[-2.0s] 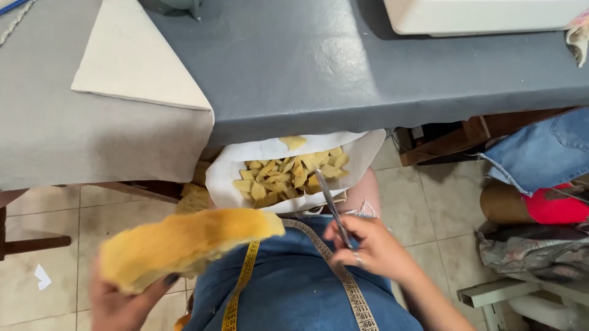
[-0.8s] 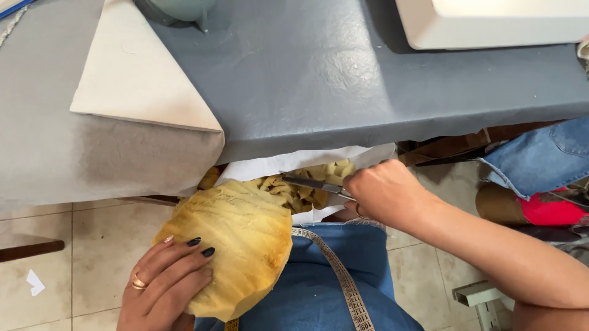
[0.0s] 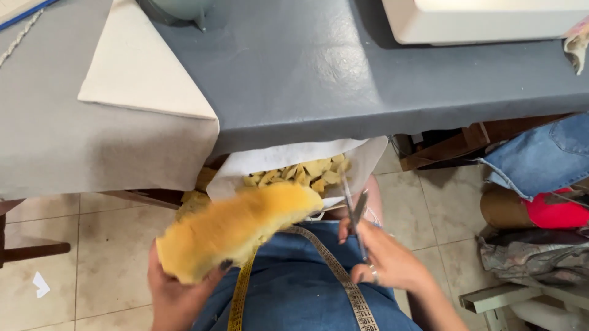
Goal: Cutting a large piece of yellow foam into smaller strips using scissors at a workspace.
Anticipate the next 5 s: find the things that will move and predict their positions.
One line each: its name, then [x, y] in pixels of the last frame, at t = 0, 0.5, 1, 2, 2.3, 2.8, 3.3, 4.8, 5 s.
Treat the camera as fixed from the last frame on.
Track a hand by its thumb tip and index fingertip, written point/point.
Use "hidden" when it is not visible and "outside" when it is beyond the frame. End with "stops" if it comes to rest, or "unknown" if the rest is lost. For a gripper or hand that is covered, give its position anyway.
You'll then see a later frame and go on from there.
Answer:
large yellow foam piece: [235, 228] [244, 227] [241, 226] [244, 230] [242, 230] [258, 235] [254, 234] [259, 231] [255, 228]
metal scissors: [353, 219] [316, 231] [306, 226] [305, 221] [317, 212] [312, 214] [322, 207] [318, 215] [316, 213]
left hand: [223, 269]/[180, 236] [225, 256]/[201, 224] [224, 250]/[203, 225] [224, 245]/[208, 222] [218, 240]/[203, 217] [236, 245]/[224, 223] [229, 239]/[220, 216] [237, 247]/[224, 222] [236, 243]/[220, 220]
right hand: [357, 273]/[338, 242] [305, 278]/[325, 236] [297, 262]/[319, 254] [302, 254]/[319, 245] [322, 245]/[332, 242] [316, 250]/[330, 234] [329, 240]/[341, 231] [326, 251]/[322, 219] [324, 249]/[338, 233]

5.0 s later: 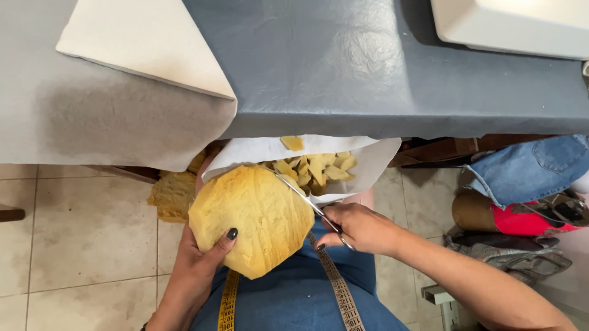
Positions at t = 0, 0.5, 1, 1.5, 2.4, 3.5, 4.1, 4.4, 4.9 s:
large yellow foam piece: [250, 220] [232, 229] [202, 236] [185, 236] [243, 233] [234, 211] [243, 207] [241, 207] [237, 211]
metal scissors: [315, 209] [334, 205] [279, 152] [299, 181] [339, 179] [364, 209] [310, 213] [308, 213] [324, 213]
left hand: [230, 235]/[212, 207] [207, 242]/[193, 219] [180, 256]/[159, 227] [160, 255]/[140, 228] [214, 241]/[210, 217] [213, 239]/[194, 202] [242, 243]/[224, 206] [229, 247]/[215, 216] [225, 251]/[214, 224]
right hand: [321, 247]/[335, 230] [345, 236]/[353, 238] [309, 145]/[291, 136] [301, 207]/[301, 175] [335, 208]/[347, 208] [368, 257]/[381, 238] [299, 256]/[321, 236] [298, 248]/[318, 240] [324, 251]/[328, 236]

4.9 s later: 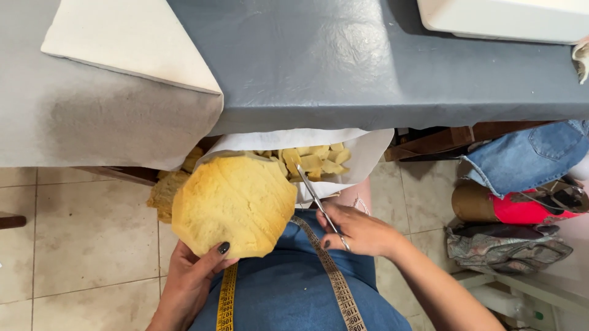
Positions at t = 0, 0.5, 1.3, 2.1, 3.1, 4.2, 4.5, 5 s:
large yellow foam piece: [234, 207] [242, 209] [229, 201] [240, 202] [248, 204] [243, 204] [258, 216] [258, 209]
metal scissors: [320, 206] [303, 206] [314, 218] [304, 203] [302, 197] [320, 194] [312, 199] [311, 188]
left hand: [223, 247]/[212, 221] [238, 247]/[231, 223] [226, 245]/[212, 216] [213, 236]/[201, 202] [242, 240]/[229, 215] [229, 238]/[217, 211] [243, 246]/[234, 210] [241, 236]/[230, 204]
right hand: [321, 243]/[326, 229] [300, 246]/[315, 229] [320, 261]/[319, 236] [298, 234]/[317, 222] [295, 230]/[299, 218] [320, 225]/[329, 218] [318, 237]/[304, 194] [313, 220]/[327, 215]

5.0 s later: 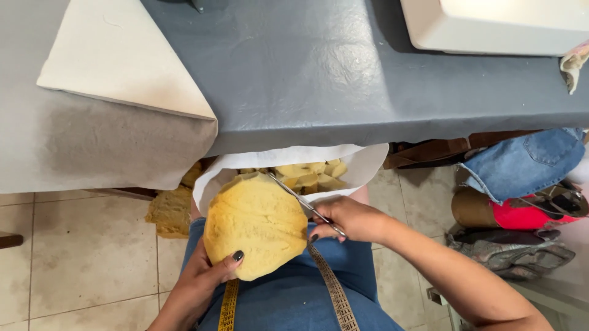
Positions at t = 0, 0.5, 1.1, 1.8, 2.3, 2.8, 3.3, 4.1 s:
large yellow foam piece: [255, 227] [263, 231] [258, 232] [270, 235] [264, 234] [267, 237] stops
metal scissors: [307, 204] [310, 207] [316, 199] [313, 203] [314, 192] [314, 202] [315, 197] [306, 204]
left hand: [238, 255]/[228, 222] [245, 257]/[244, 223] [237, 254]/[228, 215] [247, 257]/[241, 216] [239, 240]/[233, 208] [243, 239]/[239, 202] [245, 238]/[242, 202] [257, 202]/[253, 188]
right hand: [310, 236]/[324, 231] [317, 244]/[326, 217] [323, 230]/[337, 220] [323, 240]/[339, 213] [325, 225]/[344, 205] [330, 242]/[340, 212] [331, 230]/[341, 216] [319, 237]/[332, 214]

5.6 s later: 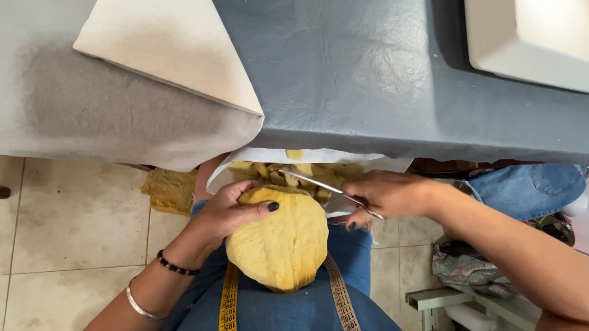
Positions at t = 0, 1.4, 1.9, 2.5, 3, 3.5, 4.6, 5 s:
large yellow foam piece: [276, 238] [257, 245] [269, 241] [270, 239] [280, 239] [276, 241] [314, 254] [393, 242]
metal scissors: [335, 190] [342, 219] [316, 210] [333, 215] [322, 210] [346, 199] [369, 249] [469, 267]
left hand: [278, 207]/[274, 192] [238, 226]/[249, 197] [277, 206]/[277, 198] [277, 216]/[271, 191] [288, 208]/[284, 192] [279, 218]/[273, 196] [310, 261]/[309, 224] [290, 163]/[304, 138]
right hand: [347, 234]/[360, 211] [356, 263]/[361, 224] [325, 256]/[340, 224] [347, 264]/[351, 219] [331, 246]/[347, 220] [357, 239]/[363, 214] [348, 273]/[347, 227] [425, 279]/[443, 248]

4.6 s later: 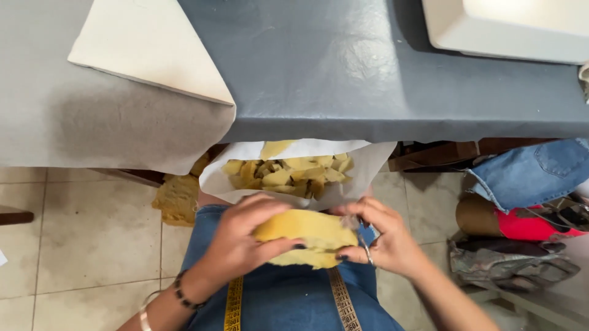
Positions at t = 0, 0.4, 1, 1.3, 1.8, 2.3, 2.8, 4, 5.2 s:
large yellow foam piece: [304, 237] [389, 228] [424, 212] [418, 211] [410, 212] [410, 209] [413, 211] [306, 213] [285, 222]
metal scissors: [357, 230] [466, 246] [489, 241] [487, 238] [481, 236] [478, 233] [484, 237] [361, 192] [334, 199]
left hand: [298, 243]/[295, 208] [280, 157]/[291, 133] [276, 162]/[284, 158] [274, 161]/[277, 160] [288, 147]/[289, 143] [318, 159]/[309, 151] [274, 180]/[289, 143] [318, 239]/[297, 159] [294, 190]/[286, 176]
right hand: [339, 255]/[335, 211] [424, 261]/[439, 230] [418, 253]/[433, 225] [414, 251]/[429, 224] [406, 246]/[422, 219] [404, 244]/[420, 218] [405, 246]/[421, 220] [338, 223]/[338, 196] [343, 234]/[358, 216]

